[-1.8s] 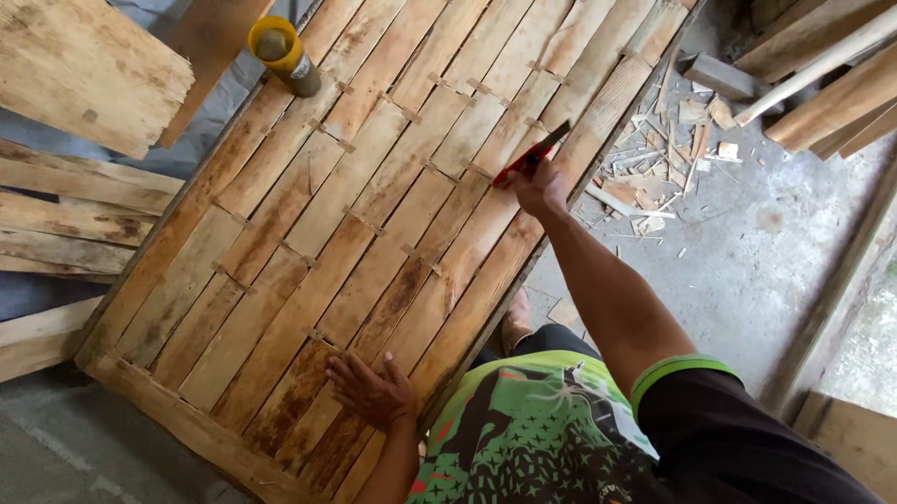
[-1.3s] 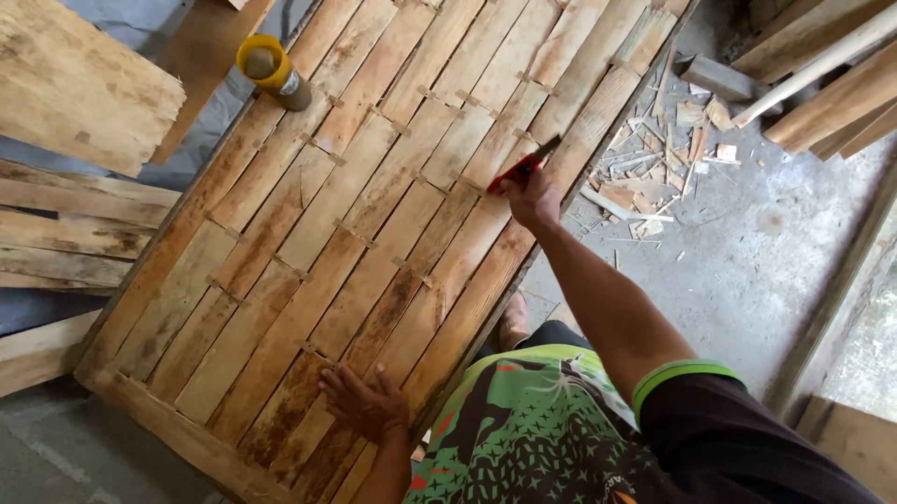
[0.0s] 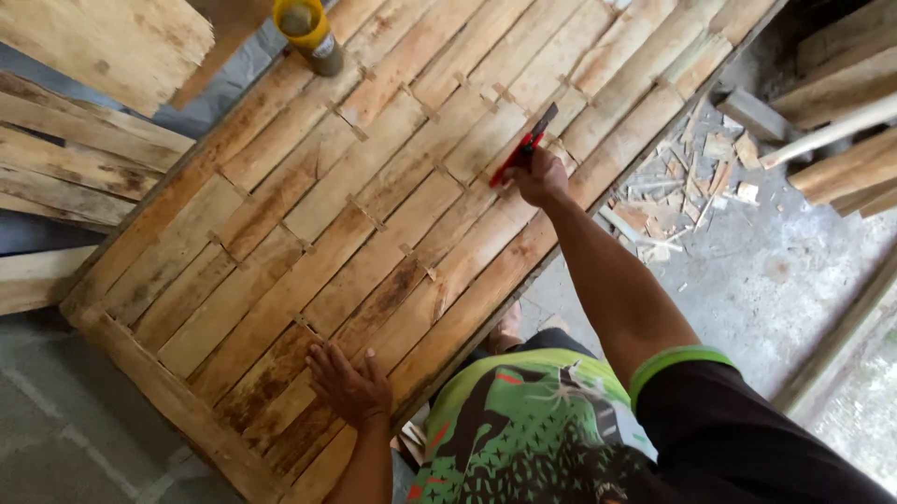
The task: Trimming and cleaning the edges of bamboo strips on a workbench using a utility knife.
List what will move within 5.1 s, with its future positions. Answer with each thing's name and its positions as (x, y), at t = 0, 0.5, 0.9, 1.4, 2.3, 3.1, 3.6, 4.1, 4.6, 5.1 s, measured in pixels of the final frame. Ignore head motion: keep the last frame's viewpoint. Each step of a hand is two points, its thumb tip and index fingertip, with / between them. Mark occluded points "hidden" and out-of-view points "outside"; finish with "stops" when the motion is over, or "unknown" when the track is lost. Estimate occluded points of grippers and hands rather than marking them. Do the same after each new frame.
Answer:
red and black bladed tool: (524, 146) (514, 145) (525, 149) (536, 155) (508, 139) (512, 145) (512, 144) (534, 155) (496, 155) (491, 151)
right hand: (508, 167)/(509, 165) (504, 168)/(509, 163) (510, 177)/(515, 169) (526, 189)/(531, 179) (496, 163)/(507, 155) (495, 166)/(512, 158) (494, 166)/(508, 157) (508, 175)/(515, 164) (480, 178)/(491, 171) (480, 182)/(488, 174)

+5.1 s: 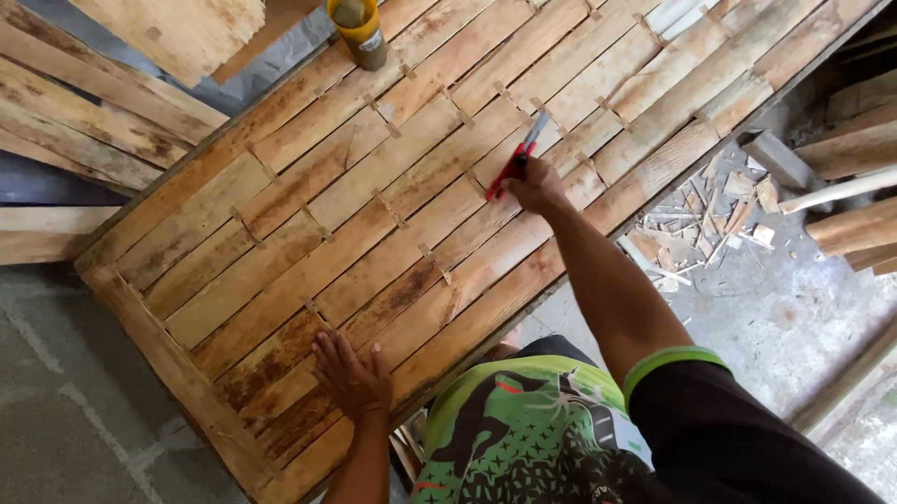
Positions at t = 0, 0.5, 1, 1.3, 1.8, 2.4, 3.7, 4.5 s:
red and black bladed tool: (520, 155) (524, 156) (503, 140) (505, 139) (502, 137) (514, 144) (465, 183) (577, 284)
right hand: (505, 184)/(513, 177) (512, 187)/(519, 180) (488, 161)/(499, 157) (484, 157)/(491, 153) (480, 155)/(492, 153) (487, 167)/(494, 165) (455, 195)/(454, 197) (555, 288)/(557, 288)

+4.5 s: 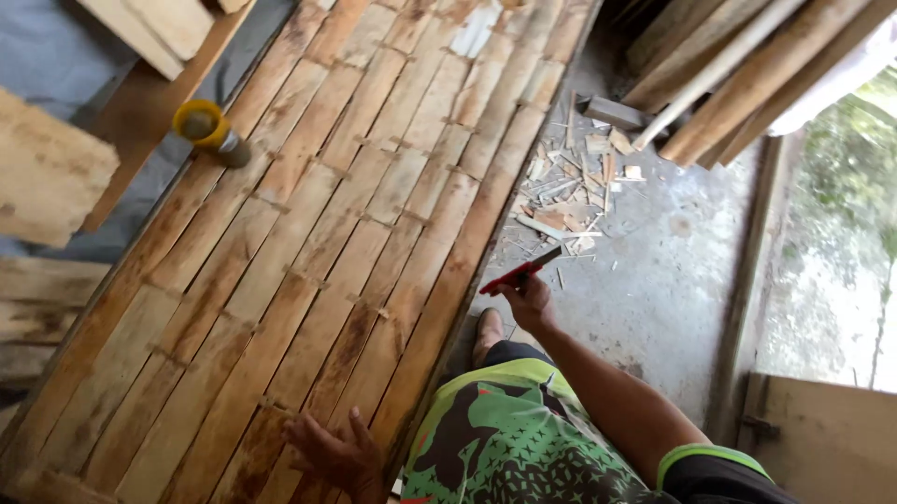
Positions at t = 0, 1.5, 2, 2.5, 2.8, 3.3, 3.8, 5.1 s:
red and black bladed tool: (520, 273) (544, 153) (538, 143) (539, 141) (533, 146) (495, 119) (497, 118) (486, 128)
left hand: (351, 403)/(303, 410) (503, 259)/(489, 211) stops
right hand: (503, 285)/(505, 284) (526, 165)/(522, 165) (523, 158)/(522, 154) (521, 157)/(523, 155) (519, 159)/(524, 154) (483, 141)/(488, 134) (484, 136)/(489, 133) (481, 145)/(481, 139)

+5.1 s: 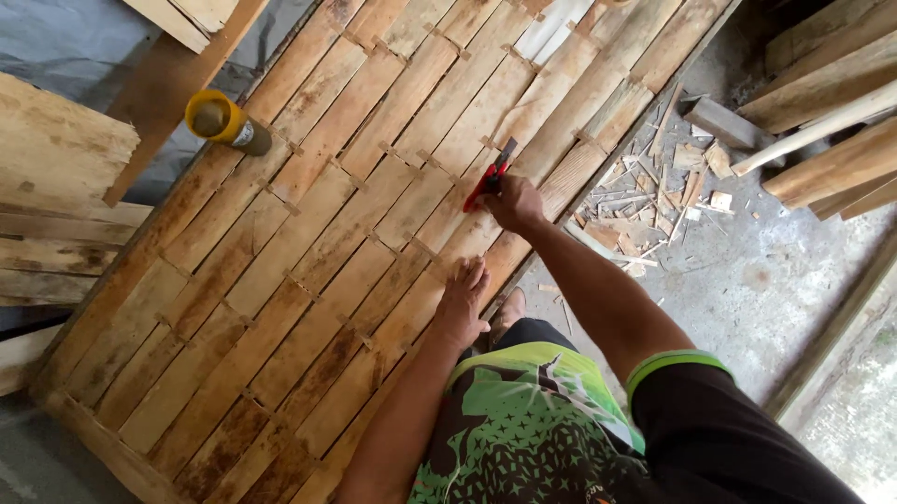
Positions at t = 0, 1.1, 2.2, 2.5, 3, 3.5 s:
red and black bladed tool: (491, 176) (549, 127) (564, 138) (554, 127) (513, 126) (514, 133)
right hand: (483, 195)/(485, 187) (534, 145)/(535, 144) (540, 165)/(545, 162) (531, 146)/(536, 146) (495, 147)/(506, 139) (506, 148)/(512, 143)

